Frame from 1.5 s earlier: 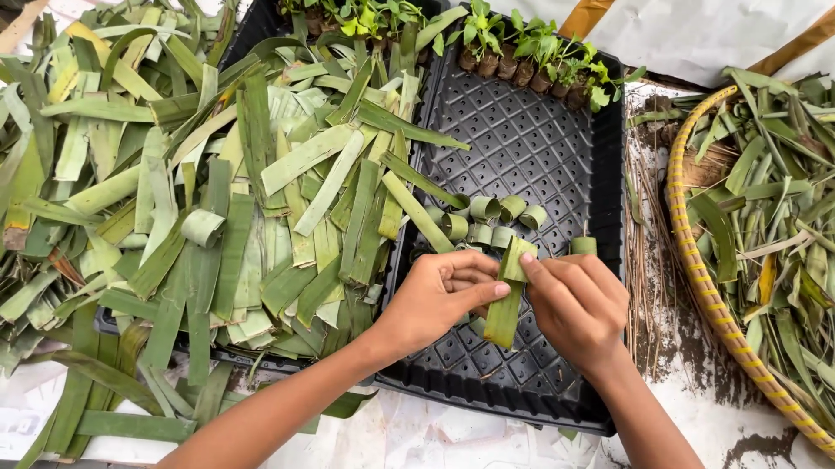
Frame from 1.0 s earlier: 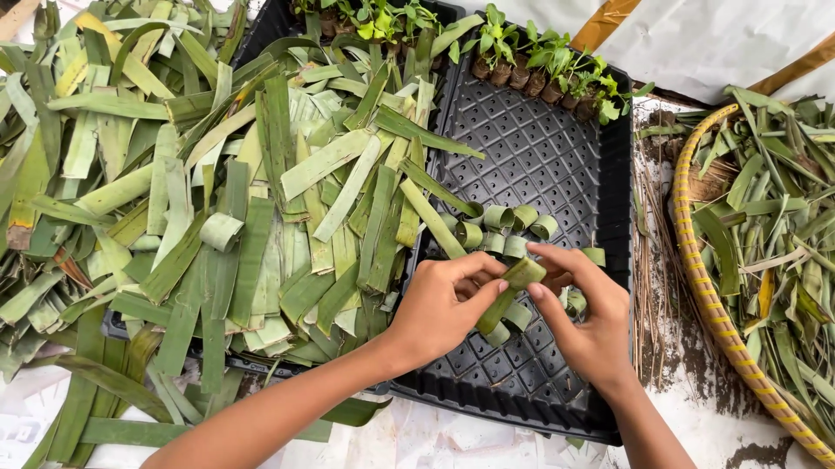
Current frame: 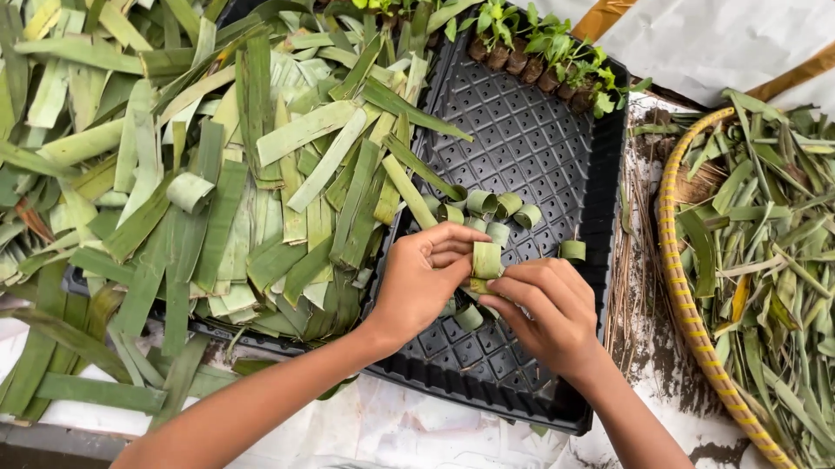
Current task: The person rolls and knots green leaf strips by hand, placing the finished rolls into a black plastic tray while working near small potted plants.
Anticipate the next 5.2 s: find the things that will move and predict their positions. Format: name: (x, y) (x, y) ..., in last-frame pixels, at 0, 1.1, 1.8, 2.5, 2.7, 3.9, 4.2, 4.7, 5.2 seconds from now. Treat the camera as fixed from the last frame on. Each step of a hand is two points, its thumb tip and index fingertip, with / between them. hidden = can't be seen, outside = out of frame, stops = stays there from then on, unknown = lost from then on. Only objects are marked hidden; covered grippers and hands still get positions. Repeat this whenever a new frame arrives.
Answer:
green leaf strip: (487, 261) (485, 249) (495, 246) (499, 251) (494, 239) (474, 228) (489, 234) (501, 247) (496, 257)
thin wooden pin: hidden hidden hidden hidden hidden (482, 251) (488, 254) (497, 260) (507, 266)
left hand: (477, 254)/(491, 236) (471, 260)/(480, 249) (481, 254)/(490, 250) (491, 259)/(496, 258) (483, 249)/(489, 248) (468, 246)/(468, 239) (482, 252)/(486, 243) (492, 265)/(496, 257) (490, 251)/(495, 260)
right hand: (486, 288)/(487, 284) (489, 254)/(488, 264) (558, 290)/(568, 289) (547, 275)/(551, 278) (539, 276)/(544, 279) (489, 263)/(483, 258) (502, 260)/(495, 257) (511, 263)/(503, 282) (519, 274)/(511, 274)

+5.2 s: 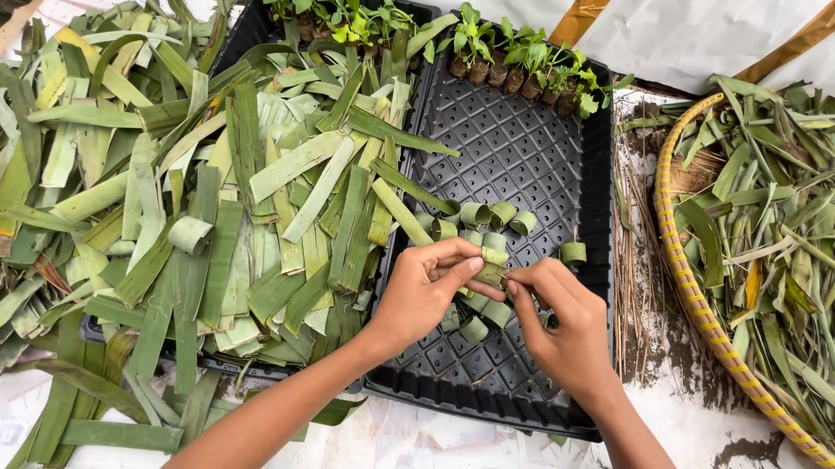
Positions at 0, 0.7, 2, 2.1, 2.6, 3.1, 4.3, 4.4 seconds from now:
green leaf strip: (491, 268) (483, 272) (494, 263) (494, 267) (508, 275) (493, 272) hidden hidden
thin wooden pin: (502, 276) (493, 279) (502, 274) (506, 275) (523, 280) (519, 278) hidden hidden
left hand: (484, 263)/(490, 272) (480, 263)/(475, 282) (491, 278)/(494, 283) (492, 284)/(487, 294) (505, 283)/(512, 289) (490, 279)/(487, 260) (339, 272)/(339, 241) (332, 272)/(337, 237)
right hand: (514, 284)/(507, 284) (503, 285)/(499, 291) (507, 279)/(506, 292) (509, 280)/(508, 297) (537, 275)/(528, 294) (531, 277)/(518, 282) (394, 262)/(393, 257) (382, 263)/(379, 258)

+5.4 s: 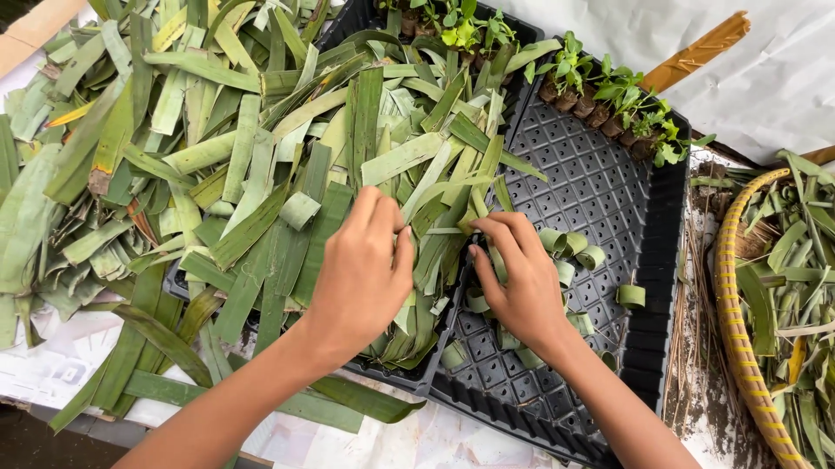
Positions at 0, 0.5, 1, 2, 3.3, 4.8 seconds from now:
dark green leaf strip: hidden (464, 185) (491, 170) (526, 227) (471, 228) (483, 225)
pale green leaf strip: (480, 205) (480, 231) hidden hidden hidden hidden
left hand: (399, 234)/(400, 239) (431, 242)/(429, 242) (450, 242)/(452, 241) (410, 236)/(423, 190) (401, 261)/(416, 239) (554, 302)/(551, 307)
right hand: (478, 246)/(470, 225) (486, 260)/(506, 214) (473, 216)/(473, 205) (520, 223)/(515, 210) (486, 195)/(498, 174) (571, 319)/(580, 314)

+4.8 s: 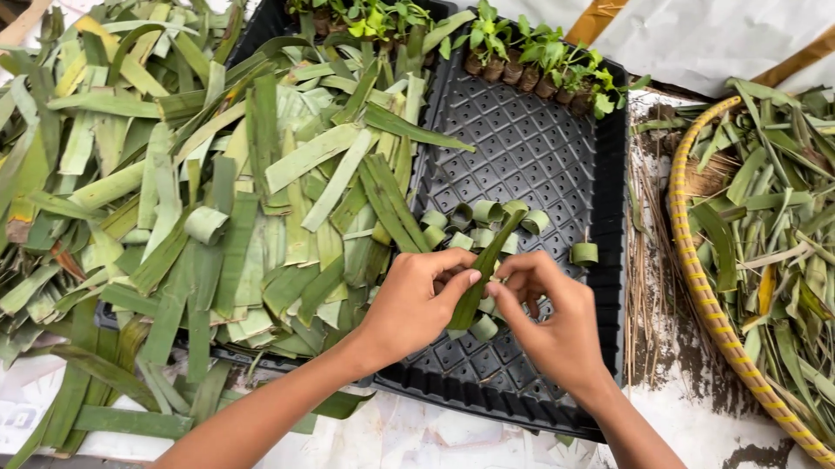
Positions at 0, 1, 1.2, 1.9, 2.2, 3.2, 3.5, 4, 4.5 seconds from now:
green leaf strip: (485, 267) (513, 280) (524, 258) (516, 249) (520, 251) (544, 247) (525, 243) (520, 250) (516, 238)
left hand: (476, 273)/(478, 279) (521, 274)/(531, 264) (512, 264)/(529, 259) (510, 240)/(521, 222) (509, 247)/(529, 227) (529, 254)/(538, 246) (512, 251)/(522, 243) (511, 250)/(517, 245) (505, 242)/(512, 236)
right hand: (492, 287)/(500, 281) (543, 255)/(527, 267) (565, 252)/(554, 227) (523, 269)/(522, 250) (521, 267)/(534, 255) (543, 251)/(547, 266) (540, 255)/(541, 255) (547, 289)/(546, 289) (559, 264)/(547, 266)

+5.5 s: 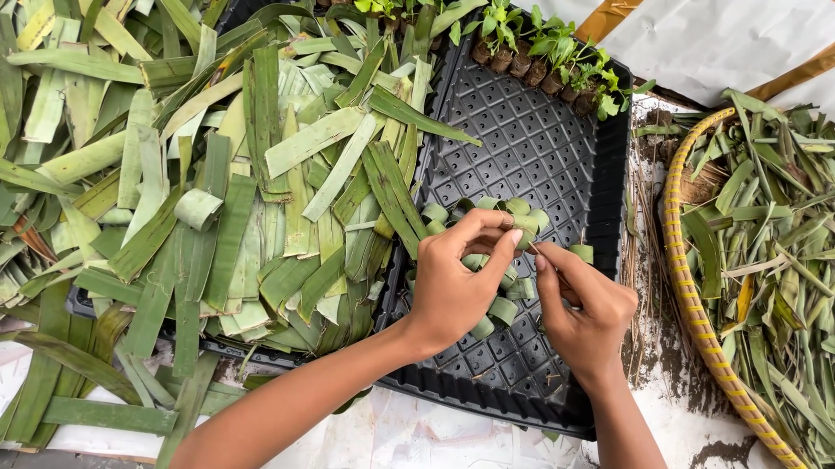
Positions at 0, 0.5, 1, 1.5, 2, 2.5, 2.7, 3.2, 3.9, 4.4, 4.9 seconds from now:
green leaf strip: (523, 231) (524, 232) (525, 239) (533, 248) (528, 258) (519, 261) (518, 256) (517, 255) (531, 250) stops
thin wooden pin: (532, 249) (525, 248) (534, 253) (542, 258) (537, 263) (528, 266) (527, 262) (524, 261) hidden hidden hidden
left hand: (513, 231)/(517, 228) (515, 241)/(523, 240) (515, 253)/(521, 248) (528, 247)/(535, 250) (527, 251)/(535, 259) (517, 254)/(525, 266) (518, 244)/(516, 257) (515, 247)/(517, 260) (525, 256)/(534, 254) (524, 264)/(531, 258) (525, 252)/(533, 257)
right hand: (546, 255)/(530, 253) (541, 257)/(524, 255) (531, 256)/(523, 260) (550, 267)/(545, 269) (546, 273)/(543, 280) (537, 273)/(529, 282) (539, 272)/(531, 277) (536, 267)/(527, 274) (543, 264)/(535, 269) (537, 268)/(536, 281) (546, 269)/(538, 281)

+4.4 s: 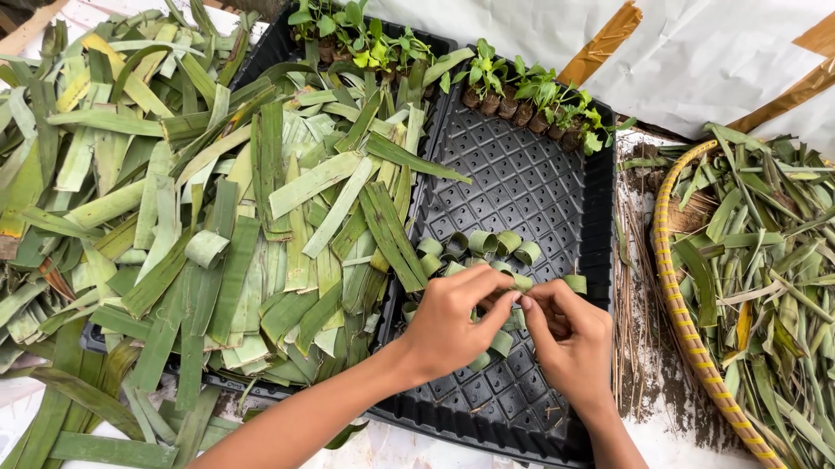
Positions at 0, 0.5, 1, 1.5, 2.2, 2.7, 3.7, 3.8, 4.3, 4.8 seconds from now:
dark green leaf strip: (391, 237) (391, 237) (391, 237) (391, 237) (391, 237) (391, 237) (385, 217) (381, 214) (371, 229) (369, 217)
broad green leaf strip: hidden hidden hidden hidden hidden hidden hidden hidden (334, 173) (483, 262)
left hand: (512, 296)/(519, 291) (512, 284)/(521, 289) (513, 291)/(512, 274) (512, 292)/(510, 276) (474, 302)/(487, 301) (355, 305)/(353, 284) (327, 269)/(336, 237) (332, 275)/(333, 237) (277, 207)/(273, 207) (439, 299)/(444, 292)
right hand: (526, 300)/(526, 312) (534, 300)/(528, 313) (527, 296)/(522, 294) (522, 295)/(521, 298) (536, 320)/(531, 301) (399, 281)/(404, 248) (397, 232)/(404, 217) (393, 224)/(400, 209) (386, 239)/(381, 206) (497, 245)/(492, 233)

